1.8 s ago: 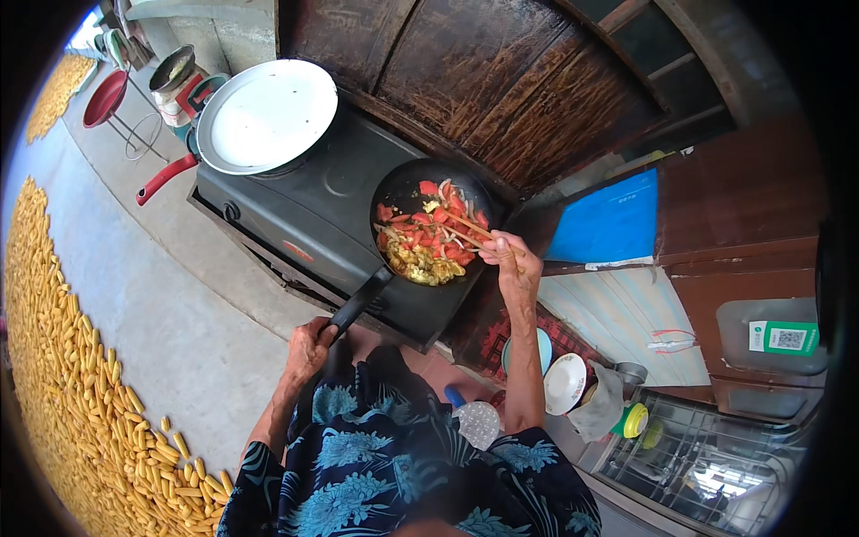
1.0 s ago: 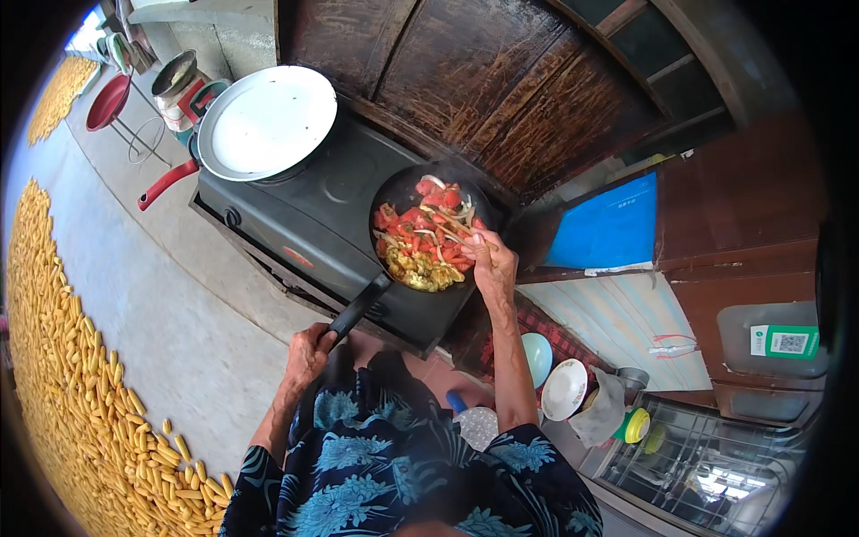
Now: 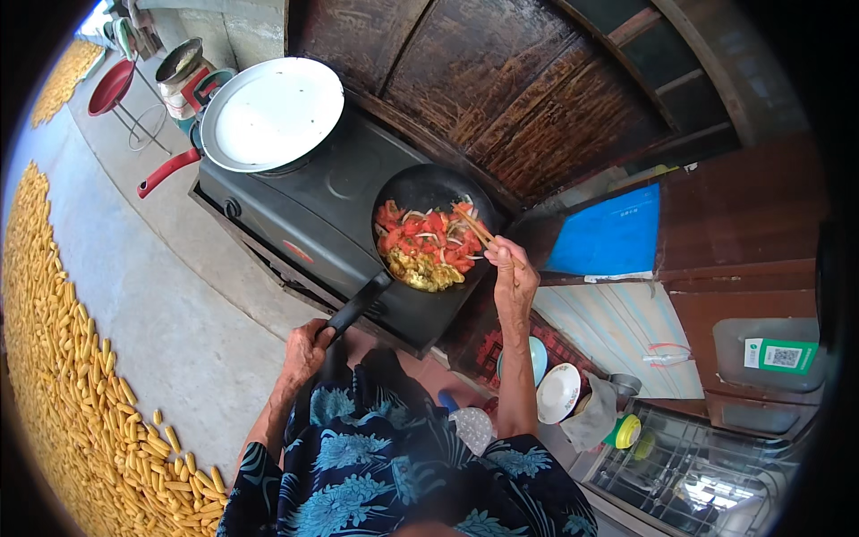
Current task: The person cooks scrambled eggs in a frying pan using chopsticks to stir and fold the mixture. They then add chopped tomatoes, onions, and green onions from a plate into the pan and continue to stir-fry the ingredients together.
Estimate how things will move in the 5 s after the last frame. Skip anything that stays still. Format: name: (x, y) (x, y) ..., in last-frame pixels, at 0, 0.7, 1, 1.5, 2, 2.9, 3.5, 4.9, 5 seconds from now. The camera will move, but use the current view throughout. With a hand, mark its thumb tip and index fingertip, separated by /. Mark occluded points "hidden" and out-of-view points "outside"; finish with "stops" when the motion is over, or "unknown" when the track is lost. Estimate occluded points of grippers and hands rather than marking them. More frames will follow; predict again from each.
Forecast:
pair of wooden chopsticks: (476, 230) (444, 220) (415, 248) (499, 276) (448, 247) (452, 244) (468, 248) (459, 239) (462, 223)
right hand: (499, 251)/(496, 243) (460, 239)/(457, 230) (441, 263)/(438, 255) (530, 277)/(521, 276) (485, 252)/(474, 245) (483, 252)/(474, 246) (498, 255)/(490, 249) (479, 239)/(473, 234) (486, 229)/(478, 225)

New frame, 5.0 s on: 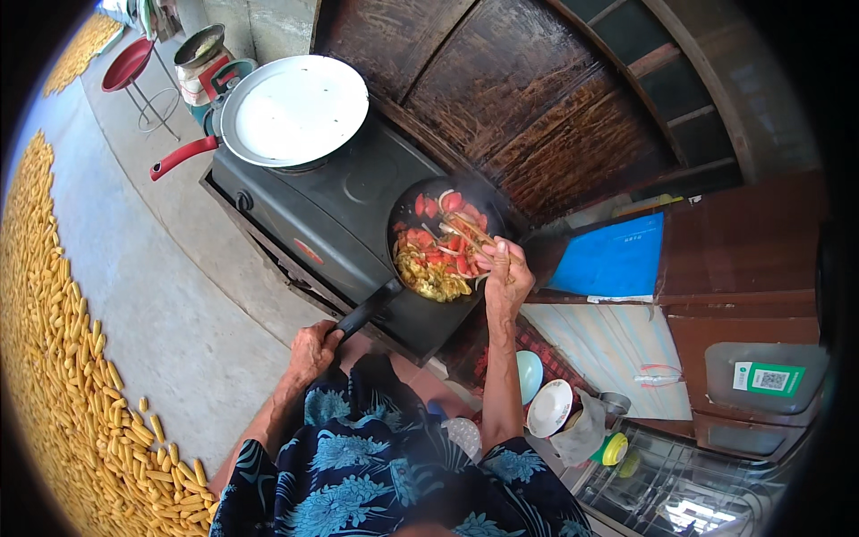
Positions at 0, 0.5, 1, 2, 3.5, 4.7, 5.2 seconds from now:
pair of wooden chopsticks: (474, 236) (486, 235) (489, 245) (437, 257) (500, 292) (469, 249) (487, 251)
right hand: (497, 243)/(489, 239) (515, 244)/(505, 241) (510, 255)/(503, 249) (460, 267)/(456, 260) (530, 286)/(521, 283) (495, 260)/(488, 252) (516, 252)/(508, 248)

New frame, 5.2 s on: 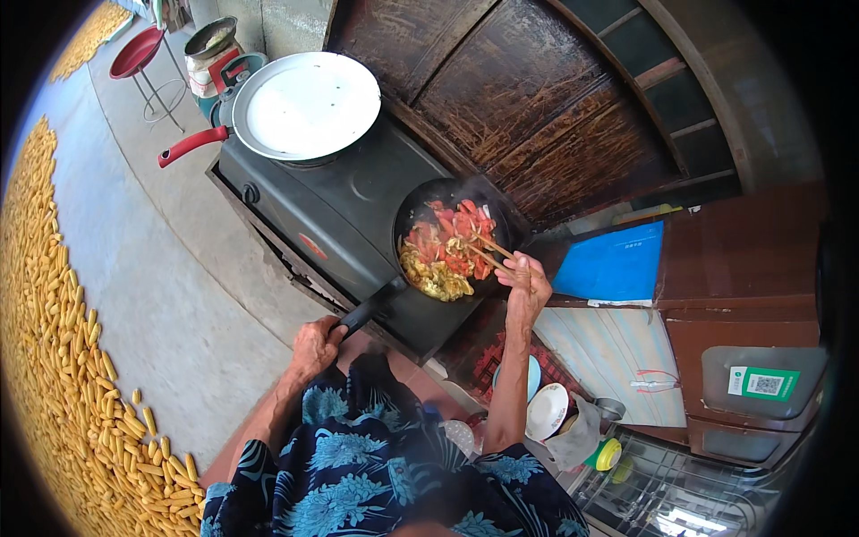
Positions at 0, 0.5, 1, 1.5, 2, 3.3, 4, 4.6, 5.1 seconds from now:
pair of wooden chopsticks: (493, 254) (466, 249) (493, 276) (505, 280) (450, 232) (495, 266) (482, 253) stops
right hand: (520, 256)/(513, 251) (498, 262)/(488, 255) (529, 281)/(518, 274) (524, 286)/(518, 280) (470, 246)/(466, 236) (528, 270)/(517, 272) (516, 251)/(507, 249) (512, 251)/(502, 252) (511, 244)/(502, 244)

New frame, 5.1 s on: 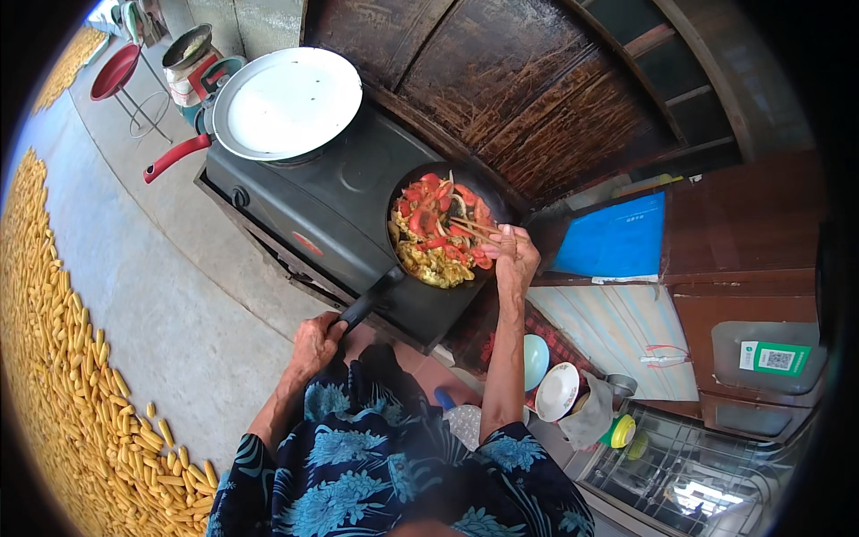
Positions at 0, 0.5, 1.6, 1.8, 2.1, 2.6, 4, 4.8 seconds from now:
pair of wooden chopsticks: (476, 230) (475, 230) (463, 220) (511, 264) (468, 229) (466, 292) (459, 238) (493, 264)
right hand: (506, 225)/(498, 225) (507, 231)/(495, 230) (489, 229)/(483, 225) (535, 261)/(528, 260) (498, 239)/(490, 234) (493, 295)/(485, 291) (484, 255)/(478, 247) (514, 262)/(505, 256)

